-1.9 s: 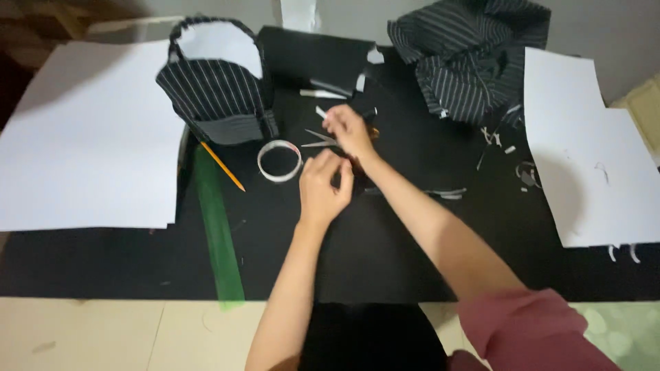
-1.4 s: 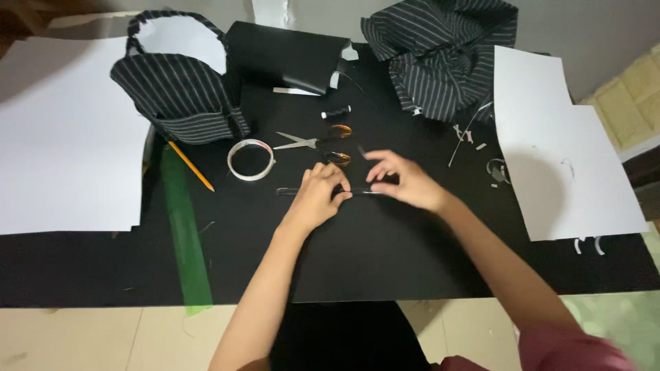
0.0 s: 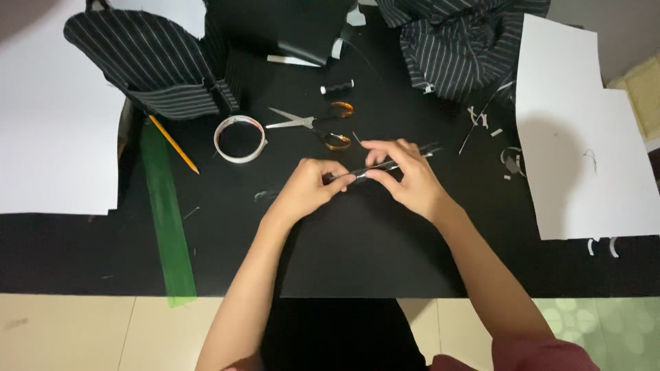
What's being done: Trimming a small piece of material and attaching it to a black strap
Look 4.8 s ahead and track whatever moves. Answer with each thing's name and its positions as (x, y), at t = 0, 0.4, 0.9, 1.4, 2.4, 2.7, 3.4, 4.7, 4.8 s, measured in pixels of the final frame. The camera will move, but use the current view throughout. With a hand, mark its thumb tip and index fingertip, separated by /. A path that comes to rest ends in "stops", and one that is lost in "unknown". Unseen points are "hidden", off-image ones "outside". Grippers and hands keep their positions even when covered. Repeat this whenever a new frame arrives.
black fabric strap: (356, 174) (354, 180) (353, 188) (352, 190) (356, 184) (360, 183) (348, 164) (359, 169) (359, 170)
small white tape piece: (357, 137) (354, 186) (352, 190) (352, 192) (359, 187) (362, 185) (357, 156) hidden hidden
left hand: (351, 182)/(353, 184) (353, 189)/(358, 187) (350, 201)/(360, 192) (349, 201)/(363, 194) (352, 191)/(360, 191) (357, 187)/(362, 191) (348, 169)/(352, 166) (352, 178)/(362, 179) (353, 178)/(362, 178)
right hand: (367, 175)/(363, 145) (362, 186)/(366, 182) (358, 191)/(365, 188) (356, 193)/(364, 190) (359, 186)/(364, 180) (365, 181)/(367, 181) (364, 166)/(364, 160) (363, 176)/(363, 176) (362, 176)/(362, 177)

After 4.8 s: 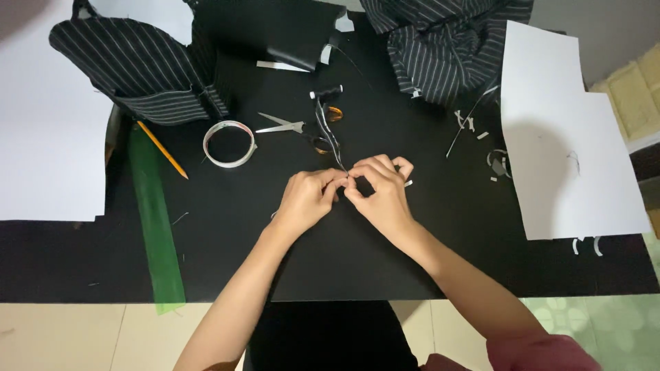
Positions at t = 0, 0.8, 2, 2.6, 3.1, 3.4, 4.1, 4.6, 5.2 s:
black fabric strap: (345, 173) (346, 179) (349, 176) (350, 176) (351, 175) (348, 174) (346, 173) (354, 175) (407, 171)
left hand: (340, 181)/(350, 182) (347, 181)/(344, 195) (342, 180)/(343, 177) (349, 182)/(347, 176) (351, 176)/(347, 167) (347, 182)/(345, 176) (340, 173)/(339, 176) (349, 178)/(344, 181) (246, 157)/(237, 152)
right hand: (350, 179)/(350, 181) (522, 122)/(513, 126) (356, 186)/(357, 177) (356, 181)/(357, 179) (356, 179)/(358, 178) (353, 180)/(354, 179) (370, 161)/(363, 153) (362, 177)/(364, 181) (319, 145)/(320, 113)

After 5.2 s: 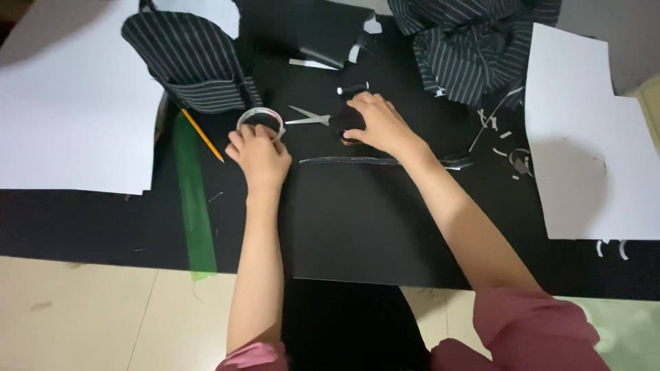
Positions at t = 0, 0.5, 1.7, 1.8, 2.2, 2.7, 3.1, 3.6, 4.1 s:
orange-handled scissors: (329, 121) (381, 107) (371, 127) (366, 133) (352, 146) (355, 149) (357, 138) stops
white tape roll: (260, 126) (332, 126) (309, 108) (315, 110) (321, 117) (322, 119) (313, 117) (296, 119) (292, 118)
small white tape piece: hidden hidden hidden hidden hidden hidden (341, 100) (328, 123) (311, 115)
left hand: (278, 145)/(270, 140) (335, 131)/(335, 125) (316, 125)/(318, 122) (319, 125)/(321, 123) (320, 126)/(325, 129) (321, 127)/(325, 125) (315, 125)/(317, 125) (315, 123)/(317, 122) (309, 119)/(308, 117)
right hand: (346, 136)/(349, 106) (370, 126)/(374, 117) (355, 158)/(381, 148) (352, 162)/(379, 153) (341, 175)/(372, 166) (347, 170)/(378, 170) (344, 164)/(375, 161) (375, 163)/(379, 125) (372, 161)/(380, 131)

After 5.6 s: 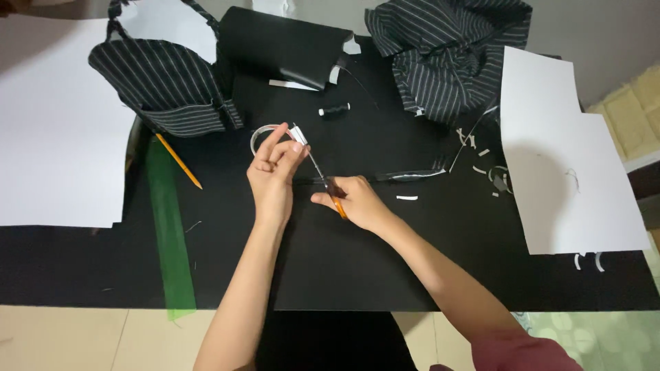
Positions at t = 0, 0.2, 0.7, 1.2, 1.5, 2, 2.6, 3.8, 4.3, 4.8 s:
black fabric strap: (379, 177) (379, 177) (379, 177) (379, 177) (379, 177) (379, 177) (379, 177) (379, 177) (379, 185) (362, 181)
orange-handled scissors: (325, 182) (326, 182) (326, 181) (325, 182) (326, 182) (326, 180) (328, 174) (345, 142) stops
small white tape piece: (297, 136) (299, 137) (299, 137) (297, 137) (298, 137) (297, 137) (298, 140) (351, 165) (395, 165) (388, 139)
left hand: (299, 145)/(284, 125) (301, 146)/(286, 126) (299, 146)/(283, 126) (298, 147)/(284, 128) (298, 148)/(285, 129) (298, 147)/(284, 127) (300, 150)/(283, 125) (317, 173)/(325, 146) (374, 189)/(370, 185) (365, 183)/(369, 183)
right hand: (311, 198)/(336, 208) (311, 198)/(334, 206) (313, 196)/(335, 206) (313, 198)/(336, 209) (314, 196)/(336, 207) (312, 197)/(338, 210) (313, 195)/(341, 203) (351, 159)/(344, 154) (400, 183)/(390, 154) (387, 158)/(395, 134)

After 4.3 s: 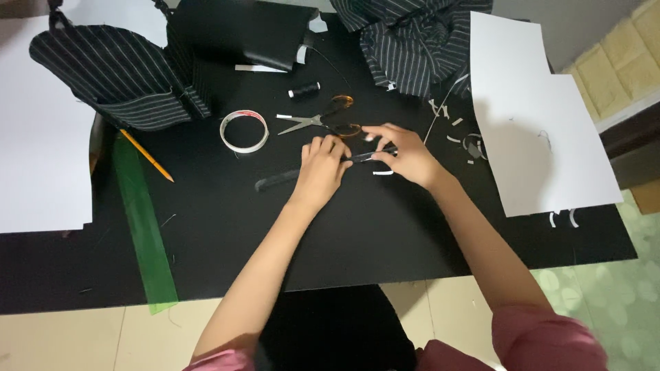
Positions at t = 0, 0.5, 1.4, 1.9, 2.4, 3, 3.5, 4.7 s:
black fabric strap: (353, 159) (332, 153) (336, 155) (336, 154) (332, 145) (341, 149) (337, 141) (341, 145)
small white tape piece: (368, 137) (353, 108) (339, 154) (341, 151) (338, 140) (346, 146) (341, 138) hidden
left hand: (349, 164)/(346, 160) (338, 158)/(342, 157) (335, 166)/(339, 133) (336, 165)/(340, 130) (333, 151)/(327, 112) (342, 155)/(348, 148) (337, 150)/(342, 141) (337, 150)/(344, 151)
right hand: (374, 155)/(362, 127) (354, 128)/(359, 102) (342, 155)/(349, 135) (341, 154)/(347, 128) (363, 125)/(372, 109) (353, 136)/(347, 138) (341, 139)/(342, 136) (404, 111)/(398, 111)

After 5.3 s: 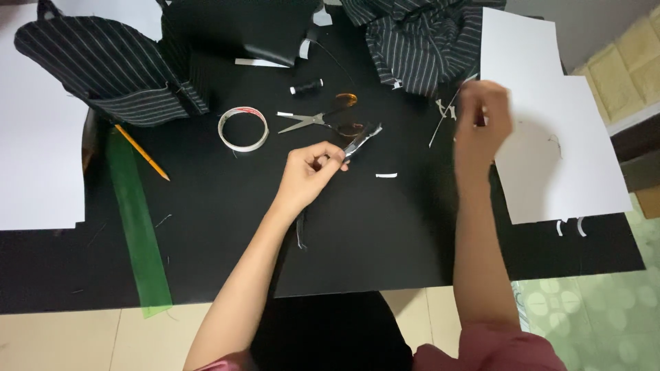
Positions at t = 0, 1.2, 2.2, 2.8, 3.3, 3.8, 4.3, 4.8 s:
black fabric strap: (343, 156) (334, 151) (336, 169) (347, 173) (338, 175) (335, 172) (340, 170) (340, 169)
left hand: (340, 156)/(347, 163) (331, 147)/(336, 154) (341, 156)/(343, 158) (342, 177)/(343, 180) (339, 169)/(344, 173) (336, 162)/(345, 169) (339, 174)/(342, 176) (337, 171)/(337, 178)
right hand: (469, 87)/(462, 92) (344, 157)/(344, 153) (346, 161)/(349, 163) (354, 166)/(352, 161) (344, 172)/(348, 163) (341, 167)/(348, 166) (344, 169)/(352, 166) (342, 162)/(352, 164)

